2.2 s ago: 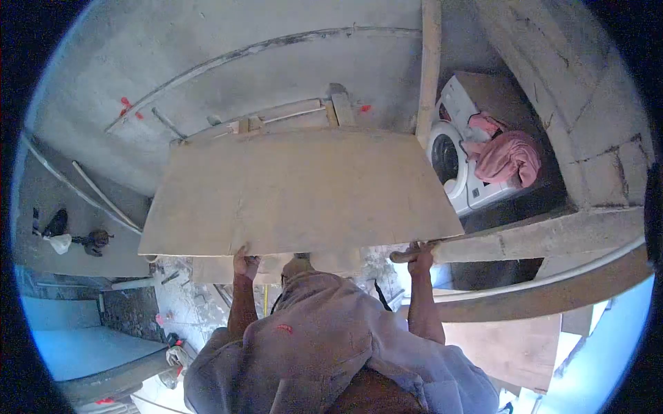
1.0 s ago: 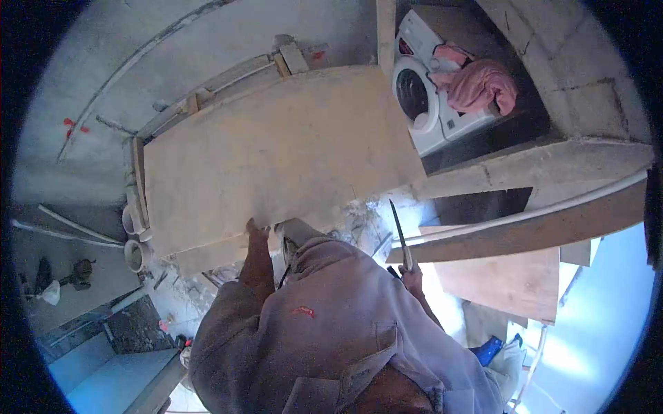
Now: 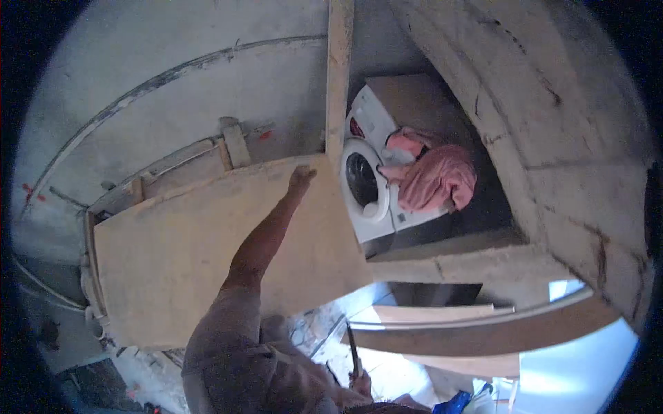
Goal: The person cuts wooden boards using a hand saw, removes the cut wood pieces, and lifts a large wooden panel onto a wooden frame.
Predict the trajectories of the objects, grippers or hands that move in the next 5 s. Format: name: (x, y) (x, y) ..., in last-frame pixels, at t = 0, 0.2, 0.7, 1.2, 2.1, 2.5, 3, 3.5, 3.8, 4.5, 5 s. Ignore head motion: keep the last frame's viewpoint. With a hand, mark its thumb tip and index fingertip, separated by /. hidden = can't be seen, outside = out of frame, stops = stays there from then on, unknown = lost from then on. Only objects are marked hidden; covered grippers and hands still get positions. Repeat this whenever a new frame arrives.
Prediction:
hand saw: (354, 354) (359, 358) (352, 366) (359, 355) (375, 355) (392, 358) (309, 342) (296, 326) (304, 326) (356, 344) (344, 363)
long wooden plank: (338, 78) (338, 78) (344, 112) (338, 112) (313, 387) outside (169, 408) outside (224, 348) (253, 285) (261, 273)
left hand: (314, 170)/(311, 163) (327, 119)/(322, 116) (336, 102)/(336, 102) (333, 115)/(340, 118) (322, 236)/(339, 235) (113, 358)/(144, 369) (78, 371)/(85, 375) (74, 282)/(81, 294) (128, 211)/(142, 213) (239, 246)/(240, 238) (258, 261)/(255, 260)
right hand: (359, 368)/(354, 368) (354, 376)/(356, 374) (349, 382)/(352, 379) (352, 375)/(357, 372) (359, 377)/(362, 376) (369, 375)/(383, 368) (333, 372)/(340, 365) (310, 360)/(318, 350) (309, 359)/(318, 350) (339, 378)/(352, 372) (330, 389)/(337, 386)

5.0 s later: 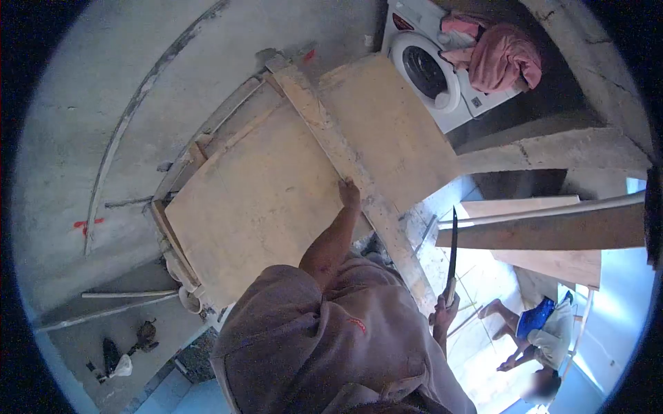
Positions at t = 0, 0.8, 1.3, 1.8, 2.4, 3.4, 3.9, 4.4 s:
hand saw: (453, 264) (425, 254) (420, 266) (422, 252) (418, 269) (416, 260) (416, 260) (421, 263)
long wooden plank: (357, 181) (362, 208) (370, 219) (389, 239) (395, 259) (375, 218) (357, 190) (349, 177)
left hand: (346, 174)/(342, 174) (335, 180)/(333, 179) (336, 181)/(338, 179) (379, 190)/(362, 174) (396, 218)/(397, 199) (358, 192)/(347, 177) (339, 159)/(322, 145) (314, 117)/(297, 109)
right hand: (441, 294)/(447, 291) (418, 260)/(427, 250) (414, 278)/(418, 266) (413, 274)/(420, 261) (411, 280)/(410, 279) (410, 270)/(413, 257) (410, 266)/(412, 257) (414, 270)/(411, 259)

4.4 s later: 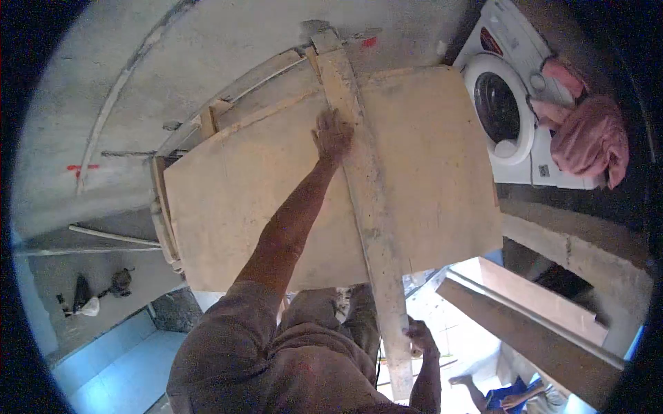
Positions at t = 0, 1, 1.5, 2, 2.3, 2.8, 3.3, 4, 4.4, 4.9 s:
hand saw: (411, 325) (413, 315) (413, 319) (410, 317) (409, 319) (408, 324) (413, 305) stops
long wooden plank: (370, 212) (368, 193) (373, 191) (372, 185) (375, 184) (368, 213) (376, 225) (378, 231) (383, 233) (371, 215)
left hand: (351, 125)/(334, 108) (364, 77)/(356, 68) (368, 70)/(357, 66) (350, 88)/(335, 73) (351, 89)/(339, 74) (305, 82)/(334, 74) (312, 88)/(324, 76) (341, 90)/(336, 76) (349, 92)/(341, 78) (331, 90)/(334, 78)
right hand: (401, 330)/(403, 317) (404, 323)/(414, 308) (406, 328)/(417, 316) (400, 322)/(406, 304) (398, 326)/(404, 307) (404, 330)/(407, 325) (411, 320)/(413, 321) (410, 322)/(415, 316) (413, 322)/(416, 318) (410, 323)/(417, 311)

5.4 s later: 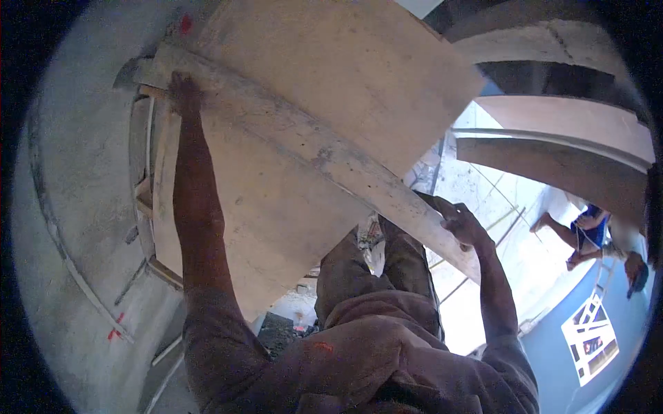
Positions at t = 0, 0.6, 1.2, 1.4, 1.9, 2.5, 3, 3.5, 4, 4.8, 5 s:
hand saw: (437, 204) (441, 208) (501, 173) (290, 97) (220, 98) (378, 182) (379, 166) (296, 117) (494, 280) (475, 204) (483, 218)
long wooden plank: (326, 155) (326, 158) (323, 154) (311, 150) (321, 153) (332, 157) (331, 159) (331, 161) (342, 167) (318, 155) (317, 146)
left hand: (200, 85)/(189, 75) (245, 97)/(219, 94) (241, 99)/(217, 96) (240, 99)/(214, 99) unknown
right hand: (445, 222)/(449, 209) (442, 224)/(444, 210) (488, 272)/(502, 229) (347, 149)/(349, 118) (247, 121)/(254, 95) (424, 241)/(430, 207) (414, 213)/(415, 182) (349, 156)/(349, 118) (507, 318)/(514, 298) (465, 242)/(473, 238) (474, 262)/(483, 258)

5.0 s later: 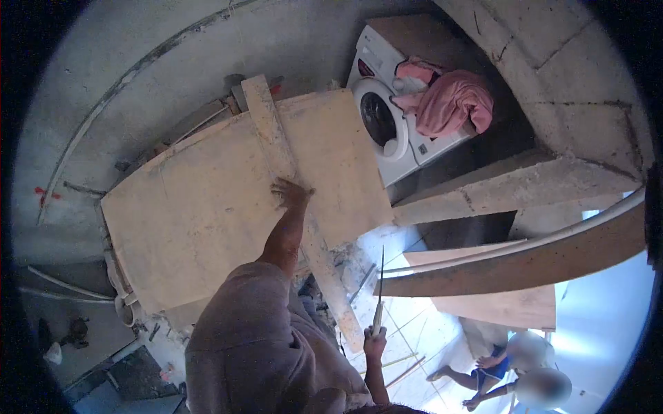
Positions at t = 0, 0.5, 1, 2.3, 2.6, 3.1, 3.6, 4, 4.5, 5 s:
hand saw: (380, 295) (382, 306) (396, 298) (363, 339) (336, 320) (312, 299) (318, 323) (328, 338) (338, 322) (365, 276)
long wooden plank: (300, 207) (290, 206) (278, 192) (127, 371) hidden hidden (76, 365) (91, 349) (139, 336) (139, 336)
left hand: (314, 186)/(278, 176) (306, 185)/(277, 169) (296, 186)/(265, 148) (114, 350)/(84, 326) (106, 387)/(90, 381) (99, 375)/(86, 381) (111, 326)/(94, 329) (118, 317)/(105, 327) (204, 330)/(199, 325) (200, 303)/(197, 298)
right hand: (367, 327)/(375, 327) (365, 338)/(373, 338) (377, 331)/(383, 331) (348, 329)/(353, 332) (330, 314)/(332, 317) (320, 303)/(321, 306) (321, 330)/(325, 334) (328, 344)/(332, 348) (335, 329)/(338, 336) (361, 282)/(364, 292)

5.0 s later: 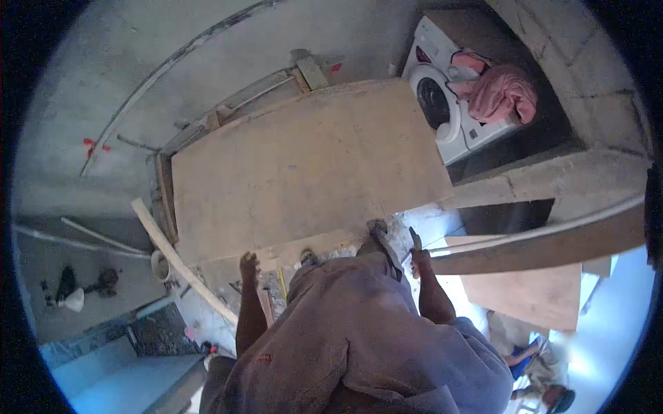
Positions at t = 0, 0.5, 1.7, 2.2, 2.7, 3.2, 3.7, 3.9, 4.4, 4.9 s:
large plywood panel: (306, 166) (306, 166) (306, 166) (306, 166) (302, 160) (289, 101) (294, 71) (295, 67) (292, 75) (287, 77)
hand saw: (415, 241) (433, 215) (414, 273) (422, 233) (429, 240) (415, 231) (411, 195) (377, 160) (286, 176) (258, 173)
left hand: (252, 254)/(249, 249) (309, 276)/(304, 274) (301, 259)/(299, 252) (289, 252)/(296, 251) (286, 226)/(291, 223) (224, 127)/(229, 124) (216, 83)/(216, 82) (219, 71)/(218, 73) (204, 58)/(207, 66) (186, 58)/(204, 58)
right hand: (411, 246)/(413, 256) (430, 220)/(434, 222) (408, 269)/(409, 271) (423, 233)/(424, 239) (429, 241)/(432, 246) (417, 234)/(419, 239) (412, 213)/(417, 207) (387, 199)/(388, 183) (322, 180)/(310, 177) (291, 171)/(283, 162)

